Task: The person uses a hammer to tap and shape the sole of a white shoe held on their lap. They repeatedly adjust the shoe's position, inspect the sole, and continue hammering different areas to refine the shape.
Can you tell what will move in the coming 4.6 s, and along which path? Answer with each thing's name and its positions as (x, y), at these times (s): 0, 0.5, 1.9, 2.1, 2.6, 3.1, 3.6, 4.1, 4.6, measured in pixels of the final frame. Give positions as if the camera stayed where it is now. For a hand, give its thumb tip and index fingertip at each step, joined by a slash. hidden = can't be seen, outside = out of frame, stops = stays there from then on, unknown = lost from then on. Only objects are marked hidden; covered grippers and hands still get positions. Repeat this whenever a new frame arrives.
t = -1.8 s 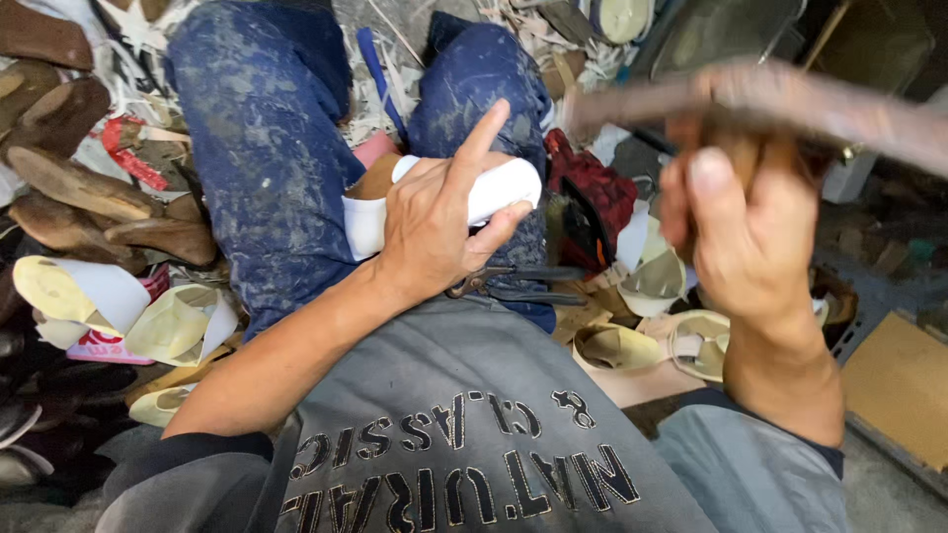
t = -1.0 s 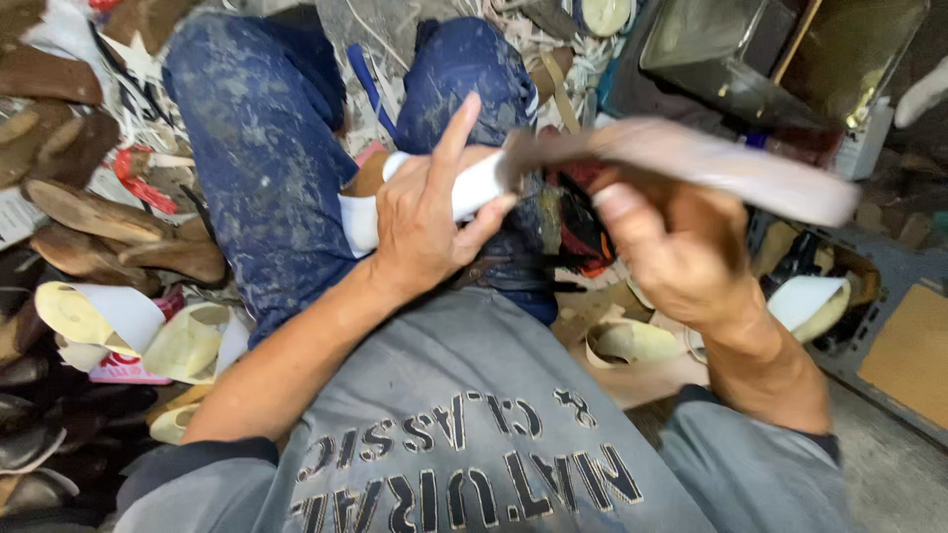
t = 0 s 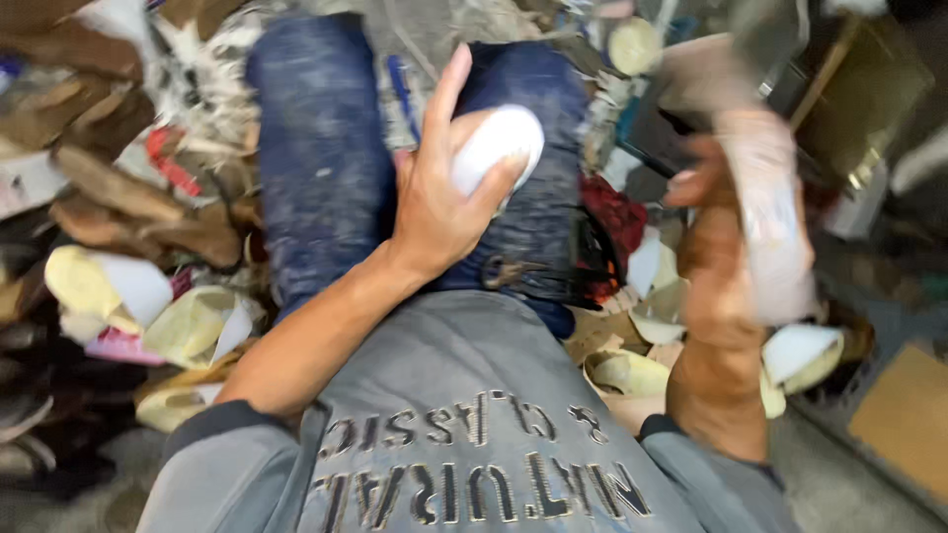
white shoe on wooden last: (489, 151) (476, 128) (464, 192) (513, 145) (507, 156) (487, 154) (506, 160) (505, 167) (480, 150)
cobbler's hammer: (748, 178) (525, 151) (678, 152) (690, 160) (619, 186) (667, 188) (652, 158) (748, 112) hidden
left hand: (516, 162)/(463, 63) (496, 108)/(430, 21) (560, 138)/(571, 89) (543, 142)/(539, 97) (542, 170)/(520, 93) (545, 182)/(529, 123) (551, 177)/(514, 101) (558, 201)/(517, 84) (499, 262)/(493, 219)
right hand: (727, 207)/(727, 117) (551, 194)/(569, 175) (666, 178)/(646, 178) (628, 183)/(622, 186) (572, 203)/(578, 193) (616, 196)/(616, 191) (632, 186)/(626, 186) (660, 136)/(649, 138) outside

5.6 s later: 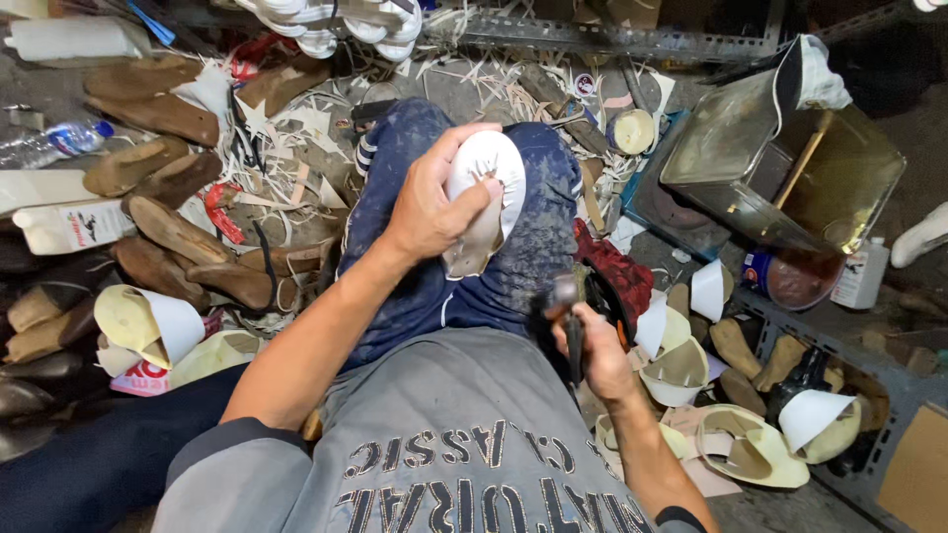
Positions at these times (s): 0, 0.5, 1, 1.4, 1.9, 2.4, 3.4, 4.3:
white shoe on wooden last: (483, 204) (475, 208) (463, 208) (466, 217) (474, 217) (470, 225) (489, 210) (473, 221)
metal pincers: (570, 323) (527, 289) (518, 289) (524, 286) (514, 280) (517, 248) (548, 265) (510, 299)
left hand: (494, 185)/(493, 126) (478, 172)/(482, 118) (458, 164)/(463, 125) (454, 147)/(461, 129) (464, 163)/(463, 162) (471, 174)/(464, 181) (496, 237)/(515, 162) (481, 249)/(482, 184)
right hand: (585, 317)/(553, 308) (524, 321)/(531, 314) (512, 323)/(528, 319) (519, 318)/(534, 316) (515, 290)/(513, 302) (529, 256)/(497, 256) (554, 274)/(538, 282) (527, 288)/(529, 269)

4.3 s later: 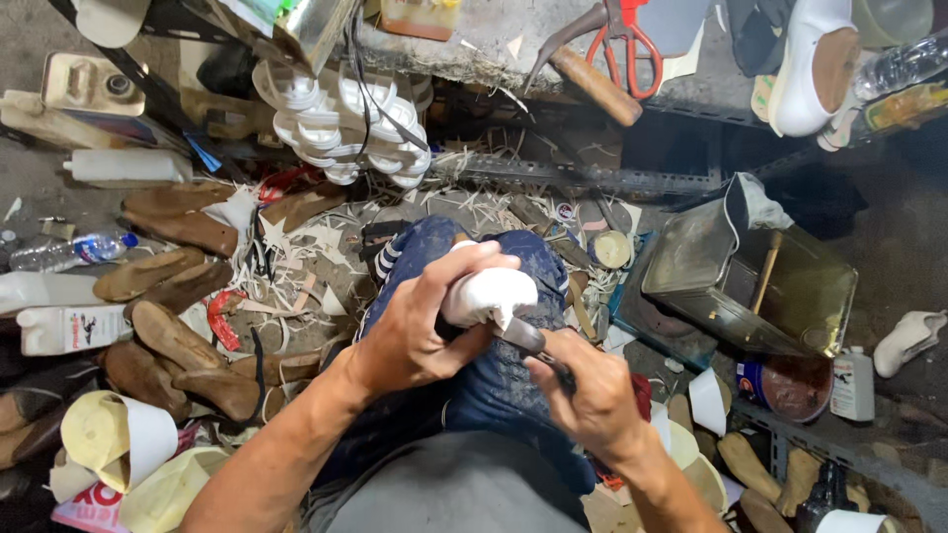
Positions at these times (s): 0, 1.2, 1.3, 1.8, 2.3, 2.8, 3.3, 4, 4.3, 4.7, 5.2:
white shoe on wooden last: (486, 296) (505, 316) (517, 326) (499, 310) (467, 292) (468, 290) (472, 293) (472, 306) (484, 308) (482, 306) (511, 325)
metal pincers: (530, 342) (557, 381) (562, 387) (531, 393) (485, 344) (517, 341) (498, 342) (503, 382) (504, 352) (516, 349) (557, 384)
left hand: (492, 324)/(495, 262) (496, 336)/(530, 300) (505, 350)/(534, 307) (474, 331)/(502, 279) (430, 290)/(464, 251) (431, 289)/(469, 256) (436, 294)/(472, 258) (461, 335)/(471, 267) (456, 344)/(480, 276) (446, 347)/(490, 282) (501, 366)/(528, 307)
right hand: (534, 365)/(534, 349) (577, 423)/(556, 373) (599, 436)/(570, 382) (558, 440)/(540, 389) (493, 375)/(481, 356) (528, 370)/(522, 395) (516, 367)/(506, 393) (517, 420)/(508, 398) (515, 388)/(493, 357) (543, 389)/(528, 364) (601, 427)/(583, 389)

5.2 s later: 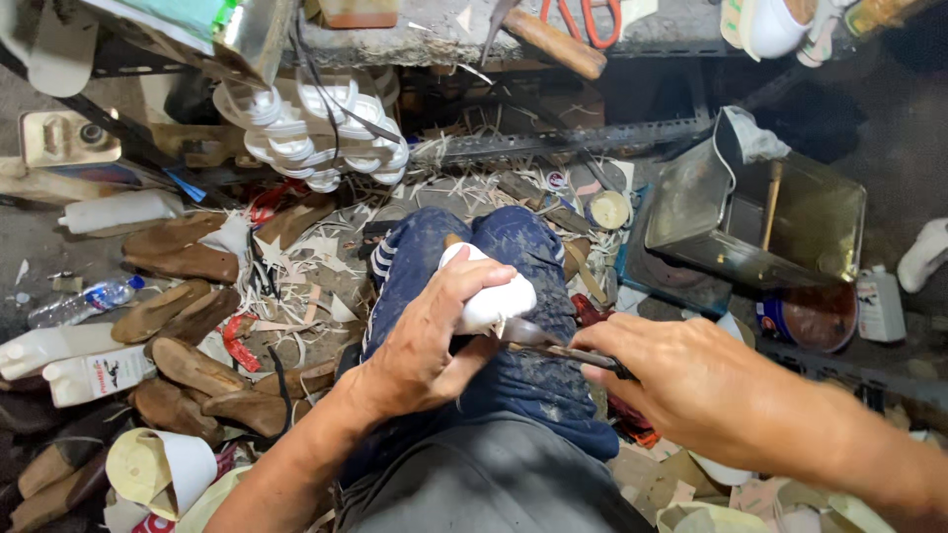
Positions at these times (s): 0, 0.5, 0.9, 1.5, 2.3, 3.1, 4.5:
white shoe on wooden last: (492, 296) (493, 306) (480, 301) (492, 308) (475, 279) (476, 282) (463, 267)
metal pincers: (551, 346) (559, 359) (557, 357) (546, 380) (520, 321) (534, 333) (492, 316)
left hand: (491, 338)/(503, 275) (488, 337)/(511, 285) (471, 333)/(498, 282) (496, 331)/(513, 289) (461, 300)/(484, 256) (471, 299)/(489, 261) (447, 275)/(464, 239)
right hand: (600, 381)/(578, 347) (632, 387)/(578, 343) (630, 371)/(578, 332) (586, 411)/(563, 361) (550, 349)/(530, 322) (564, 341)/(557, 328) (508, 336)/(507, 317)

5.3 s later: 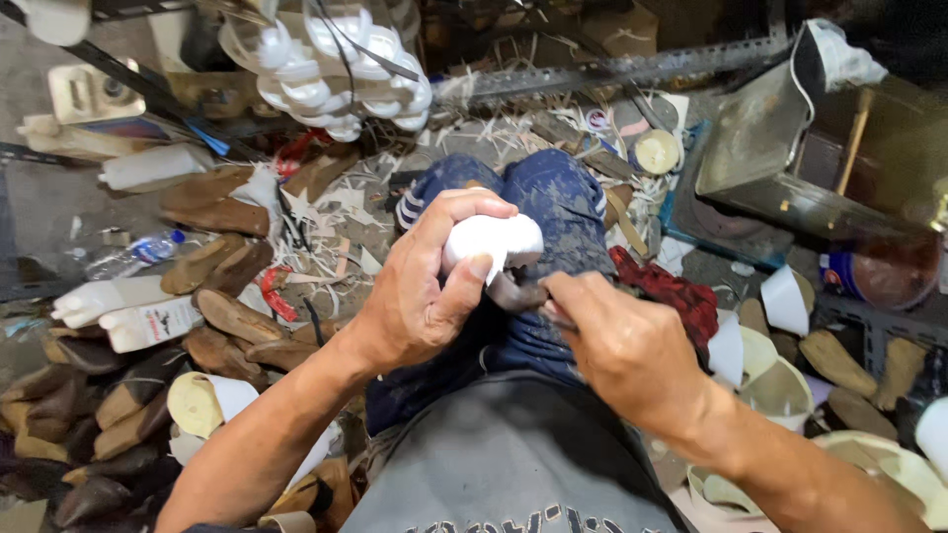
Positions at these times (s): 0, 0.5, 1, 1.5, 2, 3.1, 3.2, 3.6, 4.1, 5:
white shoe on wooden last: (492, 241) (471, 224) (459, 206) (468, 231) (466, 261) (502, 232) (501, 237) (506, 240) (505, 236) (458, 239)
cobbler's hammer: outside outside outside hidden hidden (676, 148) (643, 191) (635, 175) (669, 182) (465, 251)
metal pincers: (527, 296) (494, 312) (494, 249) (493, 287) (499, 328) (562, 337) stops
left hand: (486, 258)/(505, 212) (454, 225)/(467, 179) (435, 213)/(456, 171) (445, 242)/(469, 198) (472, 286)/(489, 234) (527, 251)/(506, 171) (530, 251)/(508, 171) (529, 251)/(511, 170) (523, 252)/(505, 167) (445, 233)/(418, 193)
right hand: (556, 309)/(548, 292) (513, 343)/(512, 316) (506, 294)/(489, 281) (511, 302)/(504, 286) (520, 352)/(531, 357) (631, 210)/(629, 207) (619, 244)/(609, 222) (598, 236)/(579, 225) (616, 243)/(612, 248) (489, 273)/(487, 234)

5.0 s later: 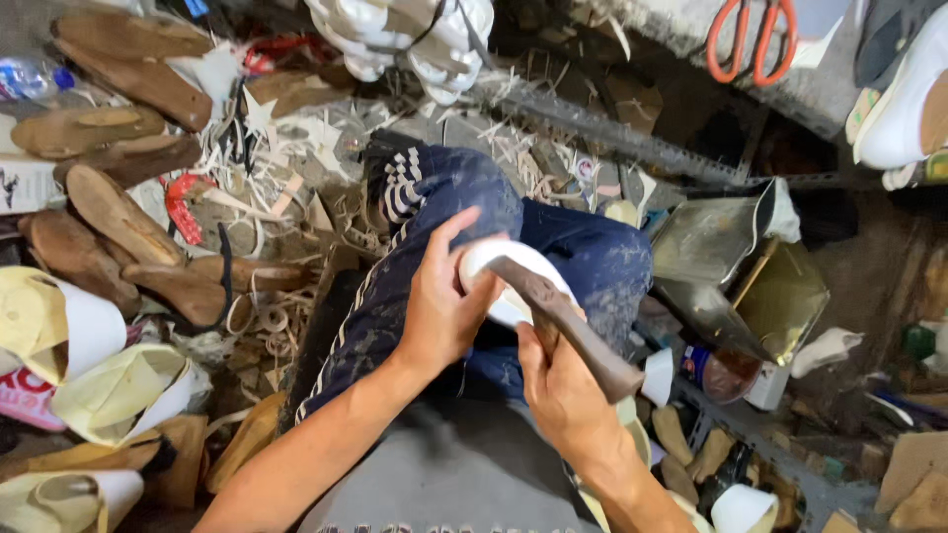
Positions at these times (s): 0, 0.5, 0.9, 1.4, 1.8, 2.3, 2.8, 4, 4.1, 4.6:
white shoe on wooden last: (511, 281) (507, 275) (520, 288) (529, 282) (526, 278) (530, 277) (532, 275) (518, 264) stops
cobbler's hammer: (555, 318) (572, 314) hidden hidden hidden hidden hidden (560, 373) stops
left hand: (506, 273)/(479, 214) (504, 269)/(471, 205) (491, 263)/(468, 199) (494, 251)/(473, 201) (498, 254)/(472, 203) (503, 254)/(478, 202) (508, 249)/(482, 197) (525, 263)/(502, 195) (526, 263)/(503, 195) (521, 270)/(507, 201)
right hand: (542, 333)/(549, 292) (551, 335)/(552, 315) (558, 402)/(577, 418) (719, 18)/(707, 20) outside outside outside (533, 249)/(533, 260) (532, 249)/(533, 262) (519, 250)/(527, 260)

